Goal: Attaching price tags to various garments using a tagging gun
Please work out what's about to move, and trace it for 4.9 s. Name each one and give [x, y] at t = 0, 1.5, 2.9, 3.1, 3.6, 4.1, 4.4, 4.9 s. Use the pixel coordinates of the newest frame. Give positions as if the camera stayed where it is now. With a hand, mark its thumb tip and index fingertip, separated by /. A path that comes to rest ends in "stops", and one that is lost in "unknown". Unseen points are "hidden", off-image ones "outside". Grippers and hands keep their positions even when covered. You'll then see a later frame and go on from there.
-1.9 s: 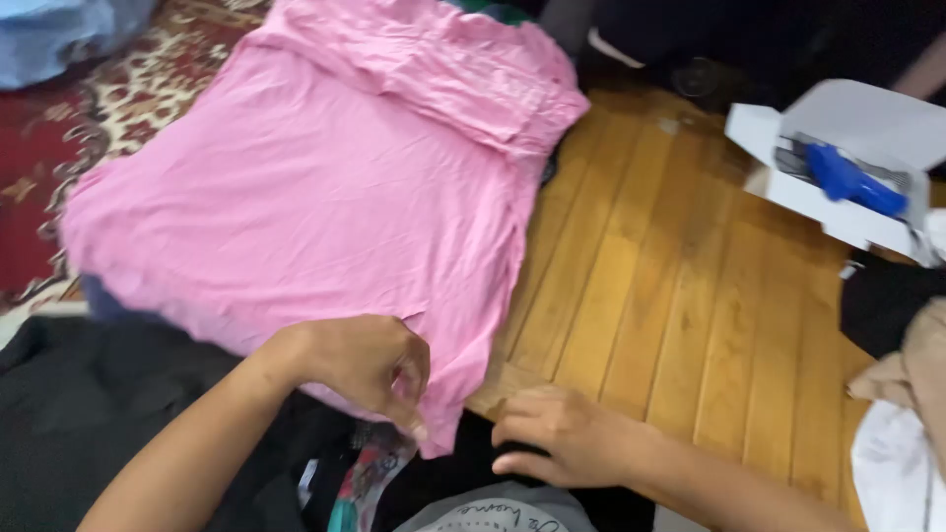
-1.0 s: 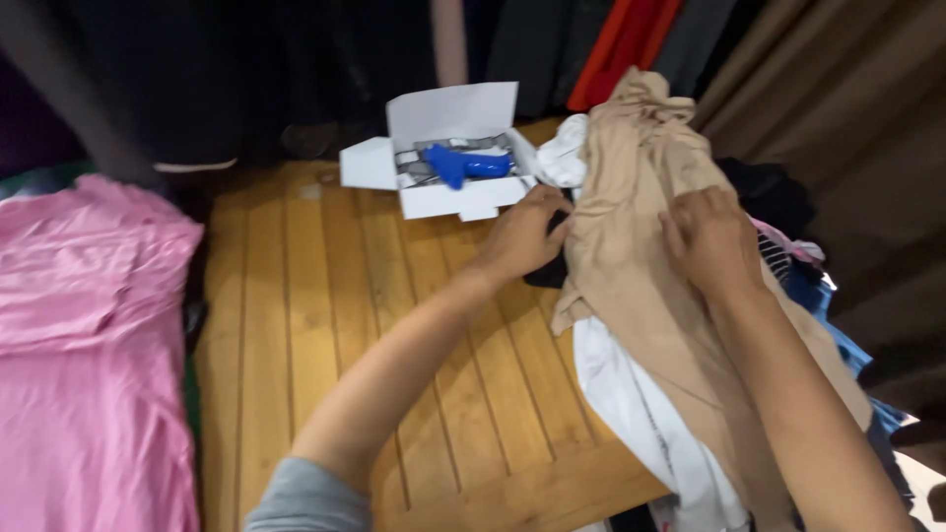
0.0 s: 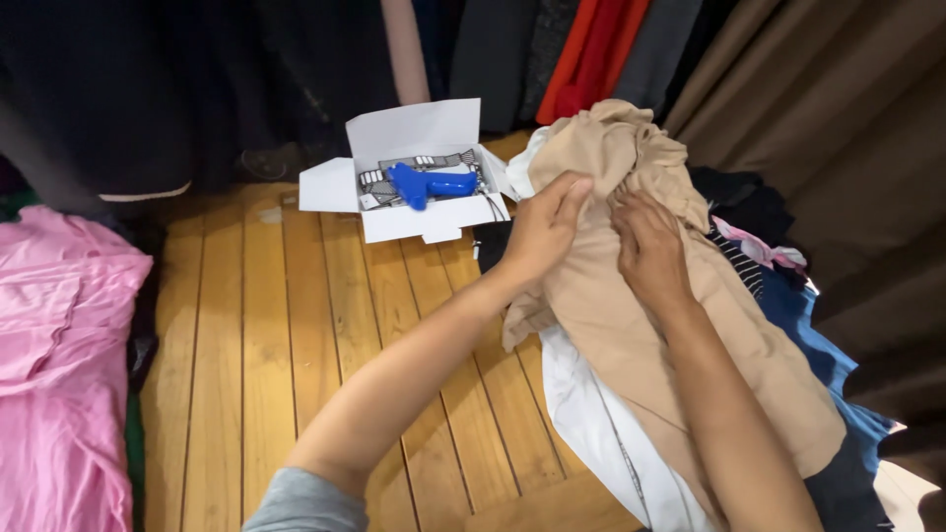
beige long-sleeved shirt: [636, 296] [418, 462] [416, 429] [415, 427] [421, 427] [406, 415] [405, 407] [404, 420]
left hand: [587, 182]/[598, 188] [34, 474]/[54, 495] [290, 347]/[290, 321] [277, 330]/[277, 327] [298, 301]/[297, 294] [240, 300]/[243, 292] [227, 319]/[208, 296] [221, 303]/[221, 297]
right hand: [616, 218]/[612, 214] [349, 513]/[330, 484] [288, 339]/[283, 323] [327, 317]/[338, 311] [306, 304]/[310, 299] [329, 289]/[325, 283] [360, 288]/[364, 271] [341, 282]/[343, 272]

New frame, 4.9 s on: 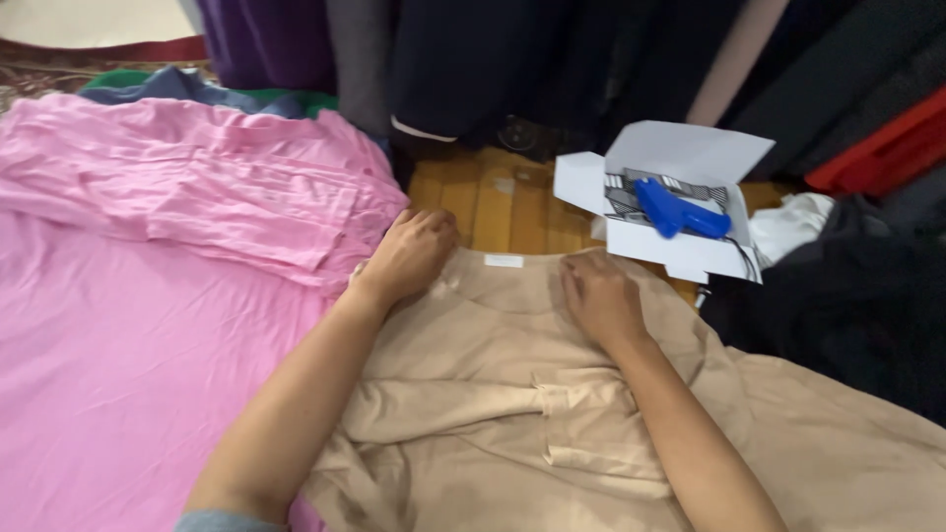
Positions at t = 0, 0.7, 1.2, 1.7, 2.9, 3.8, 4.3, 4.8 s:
blue tagging gun: [676, 213] [668, 206] [685, 192] [761, 187] [790, 181] [767, 177] [606, 233] [556, 249]
black-and-white striped price tag: hidden hidden hidden hidden hidden [659, 172] [518, 231] [493, 232]
left hand: [453, 249]/[452, 242] [461, 262]/[457, 254] [453, 250]/[452, 241] [609, 196]/[617, 189] [604, 173]/[597, 178] [635, 174]/[630, 167] [485, 230]/[486, 210] [483, 241]/[480, 216]
right hand: [564, 272]/[567, 262] [685, 232]/[675, 192] [697, 215]/[699, 183] [742, 215]/[761, 182] [765, 204]/[782, 180] [746, 204]/[756, 199] [586, 264]/[588, 243] [533, 282]/[536, 268]

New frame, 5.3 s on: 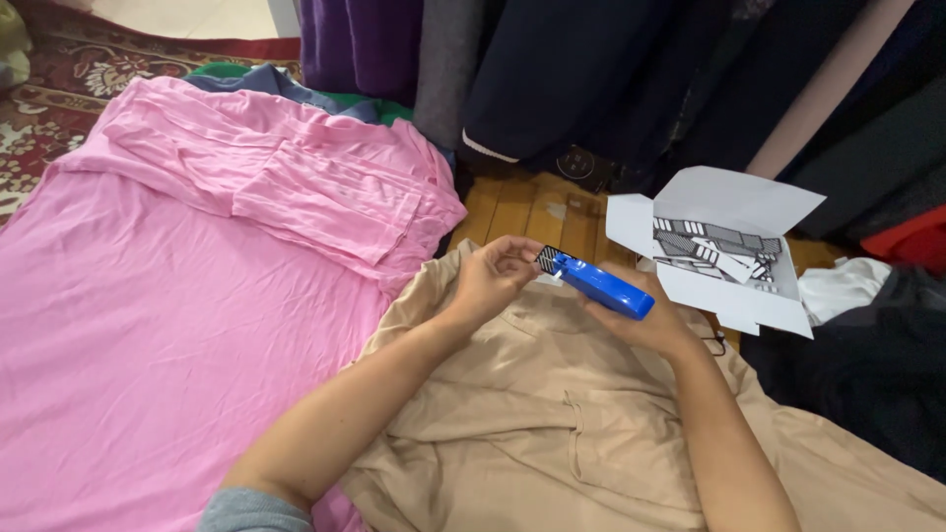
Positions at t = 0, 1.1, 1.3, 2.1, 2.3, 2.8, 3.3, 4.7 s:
beige long-sleeved shirt: [540, 421] [540, 421] [540, 421] [551, 436] [552, 434] [553, 433] [552, 431] [561, 427]
blue tagging gun: [605, 288] [634, 322] [635, 320] [633, 322] [633, 322] [630, 318] [623, 314] [631, 319]
black-and-white striped price tag: [550, 262] [603, 304] [603, 302] [600, 300] [601, 299] [605, 291] [591, 295] hidden
left hand: [540, 268]/[537, 245] [554, 286]/[550, 276] [555, 285]/[552, 280] [565, 294]/[568, 286] [564, 288]/[567, 281] [567, 282]/[572, 273] [572, 281]/[580, 269] [582, 278]/[590, 259]
right hand: [582, 309]/[584, 296] [604, 322]/[602, 317] [601, 320]/[596, 319] [595, 330]/[597, 317] [591, 330]/[597, 315] [586, 326]/[596, 316] [585, 297]/[588, 297] [612, 296]/[602, 327]

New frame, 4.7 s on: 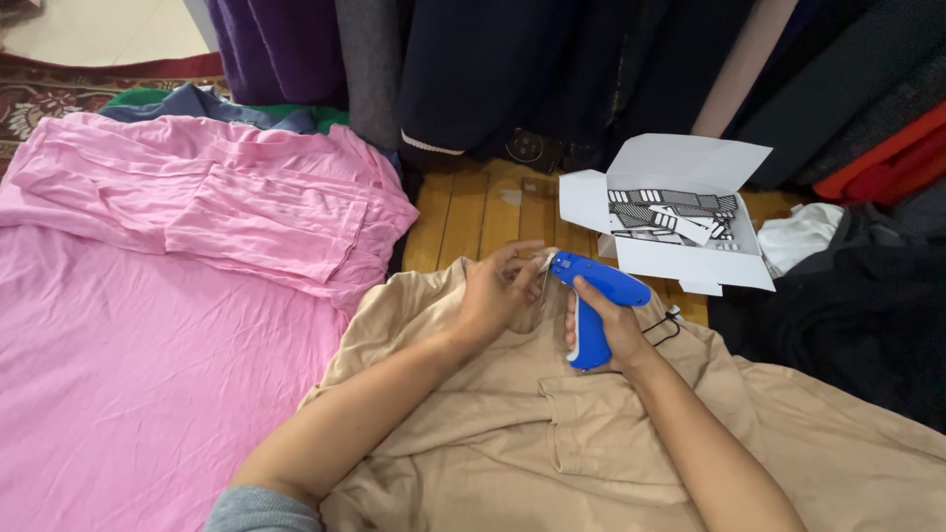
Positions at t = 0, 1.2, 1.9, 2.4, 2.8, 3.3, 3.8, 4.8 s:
beige long-sleeved shirt: [540, 414] [535, 412] [535, 410] [537, 410] [539, 411] [545, 439] [554, 436] [551, 454]
blue tagging gun: [594, 297] [688, 212] [667, 227] stops
left hand: [538, 264]/[544, 243] [503, 264]/[506, 264] [439, 254]/[432, 248] [429, 272]/[419, 256] [436, 258]/[421, 241] [396, 184]/[393, 167] [445, 341]/[450, 292] [519, 385]/[511, 355]
right hand: [571, 277]/[567, 309] [716, 240]/[703, 196] [558, 304]/[554, 297] [582, 321]/[587, 286] [589, 308]/[597, 276] [644, 338]/[646, 308] [684, 323]/[691, 315] [588, 426]/[589, 368]

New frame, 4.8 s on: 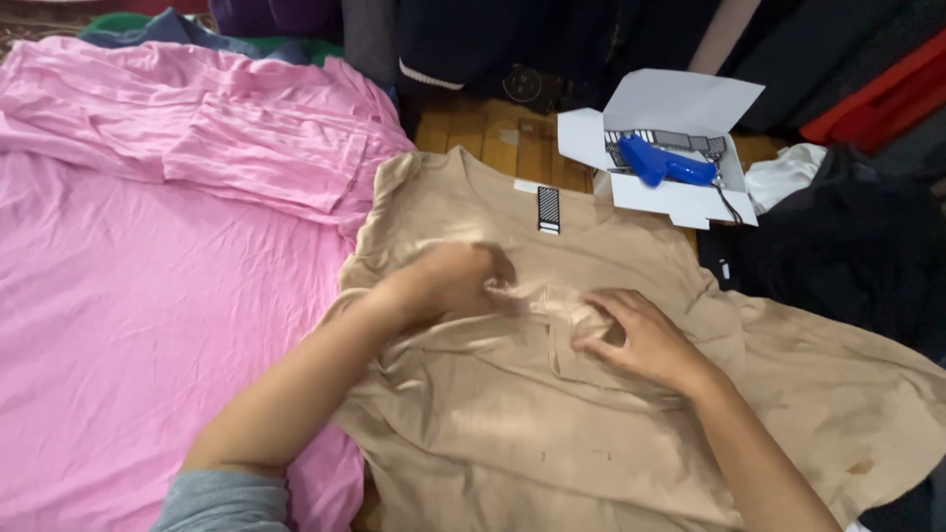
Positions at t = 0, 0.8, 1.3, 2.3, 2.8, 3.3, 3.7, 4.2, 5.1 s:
beige long-sleeved shirt: [547, 377] [536, 366] [550, 353] [527, 351] [522, 337] [469, 280] [489, 273] [475, 271] [505, 303]
left hand: [519, 308]/[510, 284] [401, 215]/[393, 195] [432, 238]/[452, 203] [124, 162]/[96, 140] [133, 133]/[76, 111] [32, 119]/[13, 90] [152, 127]/[137, 142] [88, 111]/[74, 122] [432, 171]/[411, 86]
right hand: [583, 348]/[585, 296] [517, 272]/[520, 261] [559, 198]/[551, 179] [481, 263]/[474, 239] [488, 181]/[479, 170] [513, 80]/[508, 73] [488, 130]/[494, 120] [504, 107]/[501, 98] [468, 79]/[455, 64]

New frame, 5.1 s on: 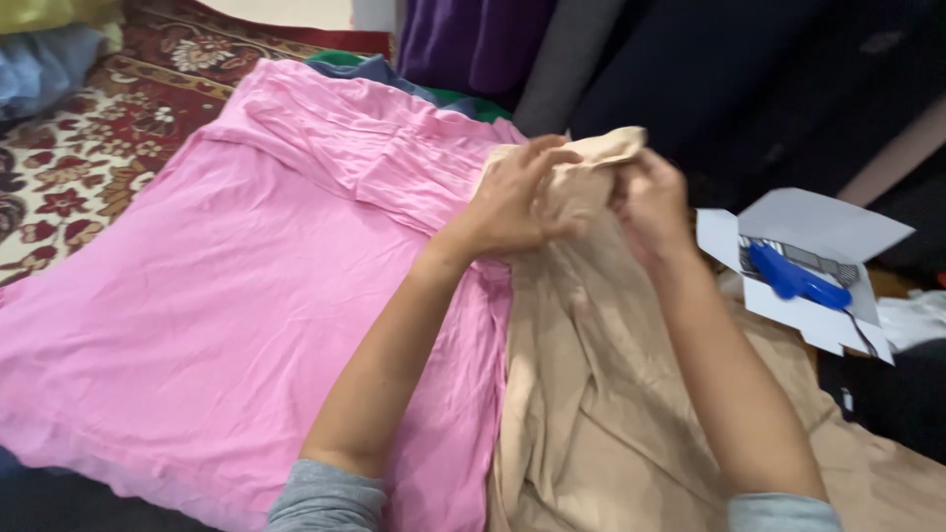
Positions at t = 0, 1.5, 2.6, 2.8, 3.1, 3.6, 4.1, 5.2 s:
beige long-sleeved shirt: [621, 369] [648, 441] [640, 438] [639, 434] [641, 441] [655, 451] [670, 453] [696, 466]
left hand: [577, 233]/[581, 160] [533, 266]/[523, 246] [590, 329]/[595, 292] [597, 311]/[589, 272] [590, 316]/[588, 269] [731, 409]/[739, 357] [881, 362]/[857, 353] [812, 408]/[787, 345]
right hand: [615, 160]/[607, 145] [690, 385]/[719, 349] [705, 384]/[715, 362] [763, 386]/[757, 375] [819, 397]/[822, 391] [804, 431]/[798, 418] [818, 426]/[862, 387] outside

